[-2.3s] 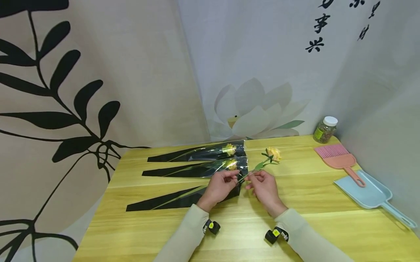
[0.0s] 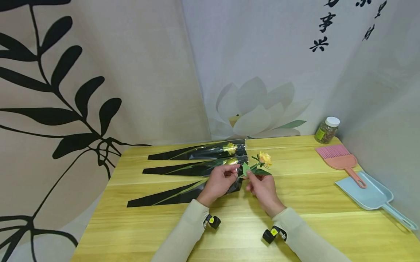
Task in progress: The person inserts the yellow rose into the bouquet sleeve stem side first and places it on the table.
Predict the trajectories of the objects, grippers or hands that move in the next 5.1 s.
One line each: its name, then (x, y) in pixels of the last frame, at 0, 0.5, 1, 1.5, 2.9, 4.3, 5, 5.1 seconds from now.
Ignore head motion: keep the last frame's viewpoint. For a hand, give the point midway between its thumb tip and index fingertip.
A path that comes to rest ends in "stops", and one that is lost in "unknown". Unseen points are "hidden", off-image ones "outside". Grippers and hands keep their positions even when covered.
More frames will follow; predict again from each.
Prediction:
yellow rose: (263, 159) (260, 162) (258, 164) (258, 160) (252, 165) (246, 171) stops

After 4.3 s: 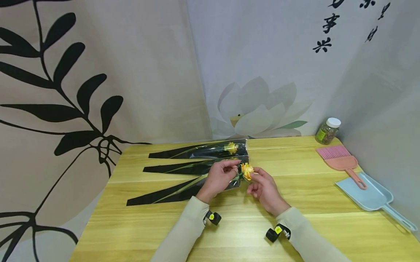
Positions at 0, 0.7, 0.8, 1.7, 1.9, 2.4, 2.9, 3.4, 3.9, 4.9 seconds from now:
yellow rose: (247, 171) (245, 173) (245, 173) (242, 178) (240, 179) (235, 181) hidden hidden hidden (232, 182)
black and clear bouquet sleeve: (184, 191) (187, 188) (187, 188) (188, 184) (190, 181) (189, 183) (191, 180) (191, 182) stops
left hand: (235, 165) (237, 165) (237, 165) (240, 166) (242, 167) (239, 167) (241, 167) (242, 169) (240, 169) (224, 184)
right hand: (245, 172) (243, 172) (243, 173) (238, 177) (236, 180) (236, 178) (235, 181) (239, 176) (244, 175) (244, 181)

